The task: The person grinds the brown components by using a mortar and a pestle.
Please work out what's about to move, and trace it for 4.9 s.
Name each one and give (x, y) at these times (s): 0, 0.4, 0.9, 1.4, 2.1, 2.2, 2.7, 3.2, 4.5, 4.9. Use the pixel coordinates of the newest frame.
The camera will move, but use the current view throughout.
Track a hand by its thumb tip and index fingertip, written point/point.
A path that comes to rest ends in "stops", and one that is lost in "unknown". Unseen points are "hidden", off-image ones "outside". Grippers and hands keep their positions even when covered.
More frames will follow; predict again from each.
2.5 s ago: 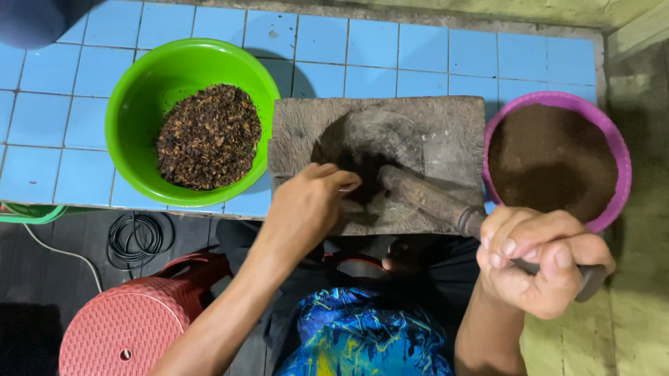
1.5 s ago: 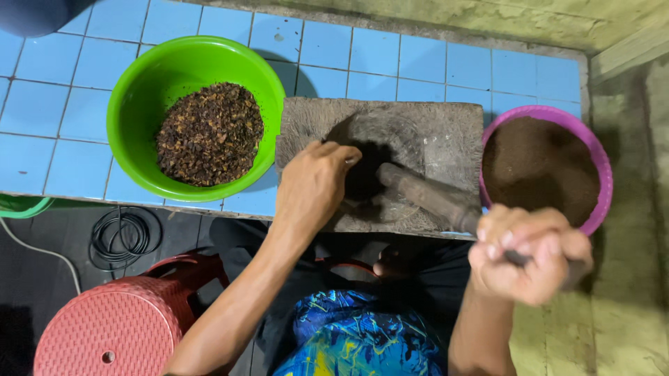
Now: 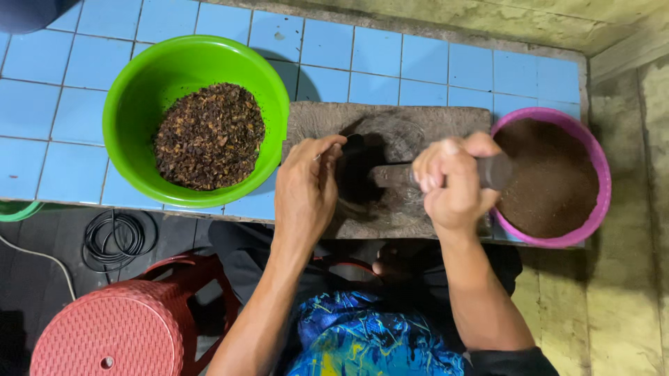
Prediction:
wooden pestle: (423, 174) (460, 169) (472, 210) (482, 209) (511, 221) (515, 225) (487, 227) (465, 230) (420, 183) (458, 163)
small metal spoon: hidden (329, 156) (354, 165) (359, 164) (367, 163) (377, 162) (369, 173) hidden (330, 158) (337, 157)
left hand: (332, 151)/(344, 142) (337, 150)/(344, 141) (349, 163)/(361, 150) (363, 152)/(378, 144) (358, 158)/(377, 149) (380, 160)/(382, 157) (359, 167)/(377, 164) (369, 159)/(377, 159) (331, 158)/(341, 154) (328, 157)/(336, 153)
right hand: (443, 145)/(448, 174) (519, 154)/(496, 195) (524, 222)/(521, 251) (510, 214)/(497, 241) (601, 249)/(582, 259) (600, 262)/(580, 268) (559, 263)/(542, 270) (519, 254)/(508, 266) (443, 152)/(435, 170) (536, 119)/(544, 142)

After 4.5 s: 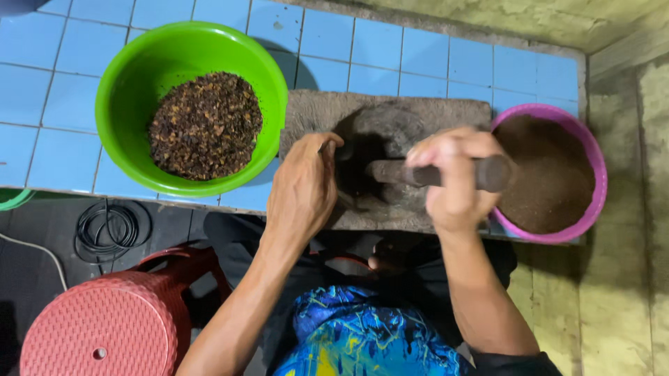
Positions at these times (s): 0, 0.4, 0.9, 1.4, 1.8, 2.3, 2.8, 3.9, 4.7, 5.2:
wooden pestle: (420, 172) (461, 150) (423, 167) (412, 157) (447, 167) (412, 162) (463, 170) (477, 221) (490, 230) (489, 229)
small metal spoon: (329, 147) (336, 146) (336, 150) hidden hidden hidden (339, 151) (370, 146) (381, 158) (369, 154)
left hand: (330, 147)/(341, 143) (327, 146)/(335, 142) (328, 147)/(336, 145) (327, 145)/(336, 141) (332, 146)/(339, 143) (331, 141)/(338, 140) (330, 145)/(339, 145) (368, 142)/(374, 146) (368, 156)/(383, 161) (360, 188)/(386, 184)
right hand: (444, 140)/(436, 159) (542, 105)/(549, 129) (534, 134)/(478, 160) (481, 100)/(448, 143) (492, 134)/(484, 163) (417, 129)/(423, 160) (509, 149)/(506, 172) (524, 241)/(511, 257) (564, 260)/(546, 265) (559, 257)/(541, 262)

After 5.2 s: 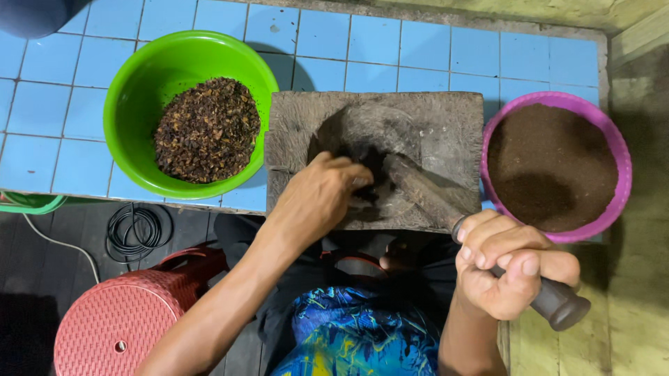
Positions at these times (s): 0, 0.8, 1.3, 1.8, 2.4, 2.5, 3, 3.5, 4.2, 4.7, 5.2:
wooden pestle: (461, 228) (419, 161) (389, 156) (360, 151) (394, 123) (361, 138) (406, 134) (389, 164) (469, 228) (485, 226) (481, 225)
small metal spoon: (352, 152) (326, 145) hidden hidden (319, 146) (319, 147) (319, 149) hidden hidden (333, 173) (346, 174)
left hand: (341, 186)/(368, 183) (318, 144)/(326, 135) (313, 138)/(317, 137) (309, 136)/(315, 136) (309, 138)/(315, 138) (310, 134)/(314, 134) (307, 144)/(318, 140) (319, 145)/(328, 138) (338, 167)/(359, 161) (325, 173)/(348, 172) (323, 187)/(362, 164)
right hand: (531, 258)/(517, 263) (499, 118)/(470, 164) (413, 113)/(411, 150) (350, 106)/(362, 150) (501, 100)/(442, 94) (411, 97)/(373, 117) (469, 60)/(481, 97) (400, 128)/(403, 166) (560, 254)/(544, 263) (595, 250)/(559, 261) (592, 254)/(557, 260)

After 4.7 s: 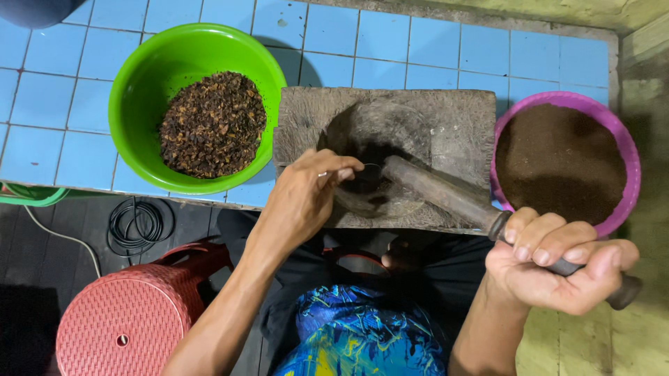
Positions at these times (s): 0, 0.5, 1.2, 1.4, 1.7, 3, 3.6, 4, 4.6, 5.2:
wooden pestle: (499, 226) (495, 225) (493, 226) (494, 227) (492, 225) (462, 193) (419, 167) (391, 146) (440, 147) (453, 158)
small metal spoon: (345, 171) (358, 172) (351, 159) (350, 156) (368, 157) (339, 137) hidden hidden (332, 139) (335, 141)
left hand: (337, 171)/(361, 170) (335, 184)/(375, 162) (353, 153)/(373, 154) (341, 161)/(367, 155) (368, 157)/(382, 155) (335, 139)/(346, 130) (330, 135)/(337, 132) (326, 132)/(334, 131) stops
right hand: (613, 252)/(574, 262) (610, 256)/(572, 261) (601, 259)/(569, 265) (602, 257)/(569, 263) (600, 258)/(569, 264) (547, 184)/(529, 207) (457, 130)/(451, 161) (386, 102)/(393, 135) (499, 105)/(500, 136) (506, 124)/(507, 151)

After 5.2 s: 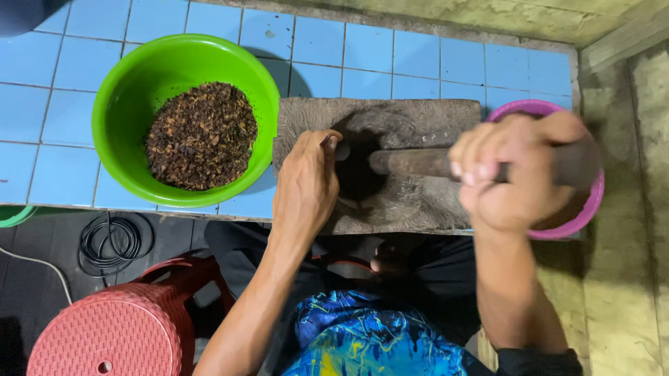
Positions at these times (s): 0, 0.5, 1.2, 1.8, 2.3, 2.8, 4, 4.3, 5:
wooden pestle: (456, 163) (414, 158) (440, 189) (441, 191) (440, 191) (443, 186) stops
small metal spoon: (339, 149) (342, 150) (347, 150) (355, 151) (366, 178) hidden (379, 192) (398, 193) (391, 172)
left hand: (327, 140)/(336, 143) (328, 141)/(337, 140) (345, 153)/(352, 143) (352, 152)/(357, 152) (346, 186)/(365, 177) (359, 191)/(364, 194) (332, 147)/(338, 128) (345, 148)/(353, 131) (383, 168)/(392, 165)
right hand: (505, 131)/(508, 156) (473, 128)/(432, 126) (565, 196)/(529, 197) (506, 164)/(491, 184) (457, 172)/(456, 187) (365, 195)/(364, 189) (405, 212)/(402, 202) (429, 222)/(423, 208) (404, 184)/(402, 170)

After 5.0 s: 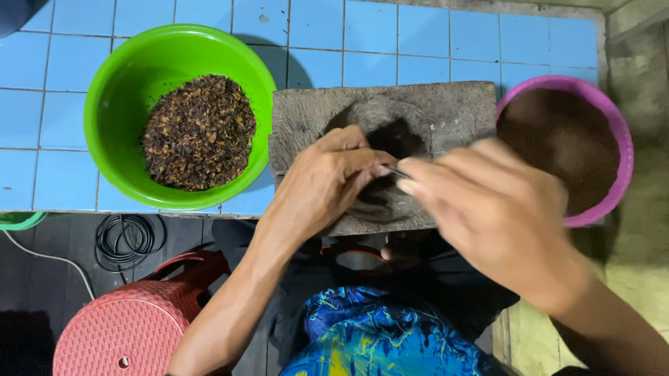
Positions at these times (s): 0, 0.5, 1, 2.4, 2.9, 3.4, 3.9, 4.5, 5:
wooden pestle: (452, 182) (452, 182) (525, 195) (408, 153) (388, 148) (454, 158) (429, 176) (421, 180) (394, 164)
small metal spoon: (393, 170) (363, 142) (381, 154) hidden hidden (330, 142) (320, 131) (319, 131) hidden
left hand: (383, 166)/(394, 162) (358, 139)/(369, 125) (380, 157)/(384, 151) (326, 136)/(337, 128) (322, 134)/(332, 127) (323, 133)/(332, 130) (323, 136)/(333, 130) (321, 137)/(330, 131) (318, 132)/(327, 124)
right hand: (407, 185)/(404, 169) (478, 180)/(473, 166) (637, 196)/(619, 215) (438, 104)/(438, 128) (402, 115)/(413, 141) (501, 172)/(535, 147) (468, 157)/(472, 196) (457, 159)/(466, 187) (405, 125)/(427, 143)

